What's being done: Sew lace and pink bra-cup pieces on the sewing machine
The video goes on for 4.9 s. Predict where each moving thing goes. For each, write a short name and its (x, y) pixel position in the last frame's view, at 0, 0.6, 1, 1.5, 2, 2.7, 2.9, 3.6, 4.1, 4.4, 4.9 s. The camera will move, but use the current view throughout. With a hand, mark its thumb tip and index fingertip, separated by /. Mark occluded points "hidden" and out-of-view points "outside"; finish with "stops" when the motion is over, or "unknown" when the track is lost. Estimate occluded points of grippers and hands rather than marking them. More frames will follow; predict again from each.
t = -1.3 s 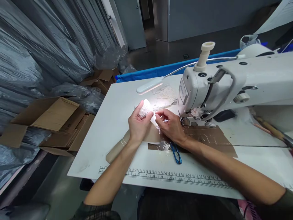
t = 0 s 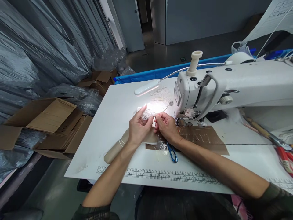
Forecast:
left hand: (153, 117)/(145, 106) (152, 116)/(147, 106) (154, 117)/(147, 107) (159, 119)/(148, 105) (151, 118)/(147, 106) (151, 117)/(146, 106) (151, 118)/(147, 106) (152, 117)/(148, 106) (152, 118)/(149, 106) (154, 118)/(151, 108) (152, 116)/(149, 108)
right hand: (155, 116)/(155, 121) (156, 117)/(155, 121) (158, 117)/(155, 119) (158, 115)/(155, 117) (150, 121)/(153, 120) (151, 121)/(154, 120) (151, 121)/(154, 123) (155, 117)/(154, 123) (153, 117)/(154, 123) (153, 119)/(155, 123) (157, 115)/(153, 121)

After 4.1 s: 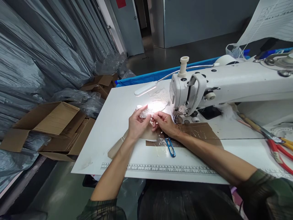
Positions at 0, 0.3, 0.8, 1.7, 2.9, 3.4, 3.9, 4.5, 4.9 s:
white lace piece: (148, 111) (149, 112) (149, 111) (147, 97) (128, 116) (146, 111) hidden hidden hidden
rolled tan fabric piece: (119, 145) (119, 145) (119, 145) (119, 145) (119, 145) (119, 145) (119, 145) (119, 145) (159, 151)
blue thread snips: (170, 147) (170, 147) (170, 147) (170, 147) (170, 147) (170, 147) (170, 147) (168, 137) (224, 142)
thin rubber band: (123, 139) (123, 139) (123, 139) (123, 139) (123, 139) (123, 139) (123, 139) (123, 139) (144, 151)
left hand: (151, 115)/(148, 105) (153, 116)/(150, 107) (151, 114)/(148, 107) (152, 101)/(149, 99) (113, 119)/(114, 115) (147, 109)/(146, 106) unknown
right hand: (151, 115)/(153, 121) (152, 116)/(154, 121) (155, 113)/(152, 119) (152, 103)/(150, 107) (153, 111)/(152, 113) (153, 110)/(151, 113) (151, 112)/(149, 116) (169, 158)/(163, 153) (198, 168)/(192, 151)

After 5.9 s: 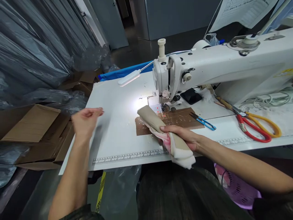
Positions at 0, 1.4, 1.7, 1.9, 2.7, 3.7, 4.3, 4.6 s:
rolled tan fabric piece: (163, 130) (138, 124) (139, 123) (141, 119) (140, 124) (145, 134) (113, 112) (99, 110)
thin rubber band: (102, 112) (116, 122) stops
dark pink mesh piece: (166, 141) hidden (155, 131) (155, 130) hidden hidden hidden hidden
round pale pink cup piece: (183, 159) (153, 146) (156, 141) (155, 140) (146, 138) (148, 123) (146, 108) (158, 111)
left hand: (103, 109)/(101, 111) (141, 134)/(135, 134) (143, 138)/(141, 133) (144, 138)/(143, 127) (138, 145)/(143, 131) (141, 136)/(144, 136) (112, 119)/(120, 116) (96, 118)/(102, 113)
right hand: (158, 130)/(158, 136) (145, 131)/(142, 121) (148, 119)/(149, 121) (149, 116)/(150, 122) (148, 146)/(148, 145) (152, 129)/(153, 131) (161, 116)/(162, 116) (161, 112)/(161, 114)

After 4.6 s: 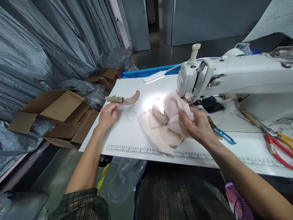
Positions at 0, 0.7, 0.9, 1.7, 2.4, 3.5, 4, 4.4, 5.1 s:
small tan fabric piece: (159, 115) (159, 115) hidden hidden hidden (163, 140) (150, 90) (143, 84) (143, 84)
round pale pink cup piece: (176, 110) (171, 105) (156, 121) (164, 127) (166, 129) (187, 136) (213, 160) (165, 117) (160, 131)
pale pink lining fabric: (159, 133) (159, 133) hidden hidden hidden (161, 131) (152, 106) (150, 96) (147, 95)
left hand: (117, 107)/(122, 104) (147, 132)/(143, 130) (152, 134)/(146, 129) (151, 138)/(156, 129) (158, 133)/(159, 133) (158, 127)/(165, 128) (144, 107)/(148, 106) (141, 103)/(147, 93) (149, 131)/(149, 130)
right hand: (180, 112)/(178, 114) (176, 119)/(174, 115) (165, 131)/(162, 132) (165, 120)/(165, 124) (164, 123)/(165, 127) (193, 129)/(192, 136) (215, 162)/(207, 159) (174, 129)/(172, 130) (177, 141)/(173, 128)

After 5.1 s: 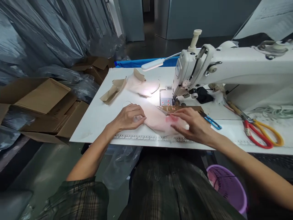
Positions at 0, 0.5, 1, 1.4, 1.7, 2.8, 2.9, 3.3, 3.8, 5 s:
dark pink mesh piece: (172, 119) (170, 124) (171, 124) hidden hidden (174, 110) (177, 111) (208, 128) stops
round pale pink cup piece: (157, 119) (154, 117) (155, 119) (148, 119) (153, 119) (159, 115) (159, 115) (149, 119) (144, 119) (144, 118)
left hand: (146, 120)/(146, 119) (160, 134)/(163, 127) (172, 148)/(172, 142) (175, 146)/(174, 143) (169, 146)/(171, 144) (174, 131)/(178, 129) (168, 130)/(172, 131) (129, 122)/(136, 127) (133, 116)/(131, 111) (146, 94)/(147, 88)
right hand: (172, 127)/(169, 116) (171, 123)/(167, 120) (178, 128)/(171, 123) (153, 134)/(146, 118) (163, 130)/(161, 127) (185, 110)/(182, 112) (189, 112)/(185, 114) (220, 127)/(214, 123) (165, 123)/(159, 120) (163, 124)/(158, 118)

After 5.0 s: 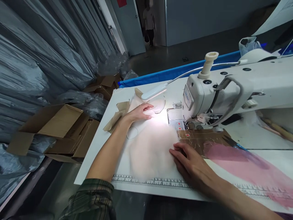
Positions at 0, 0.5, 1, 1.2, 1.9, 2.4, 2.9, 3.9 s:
round pale pink cup piece: (152, 150) (152, 150) (152, 150) (152, 150) (152, 150) (152, 150) (152, 150) (158, 138)
pale pink lining fabric: (149, 106) (150, 107) (150, 105) (141, 93) (101, 117) outside outside (157, 158)
left hand: (152, 119)/(154, 109) (153, 113)/(151, 110) (150, 108)/(150, 105) (140, 97)/(139, 95) (97, 107)/(87, 97) outside outside (154, 166)/(148, 142)
right hand: (178, 160)/(171, 152) (180, 160)/(172, 152) (180, 160)/(171, 153) (179, 160)/(170, 153) (169, 187)/(168, 151) outside outside (166, 140)/(160, 129)

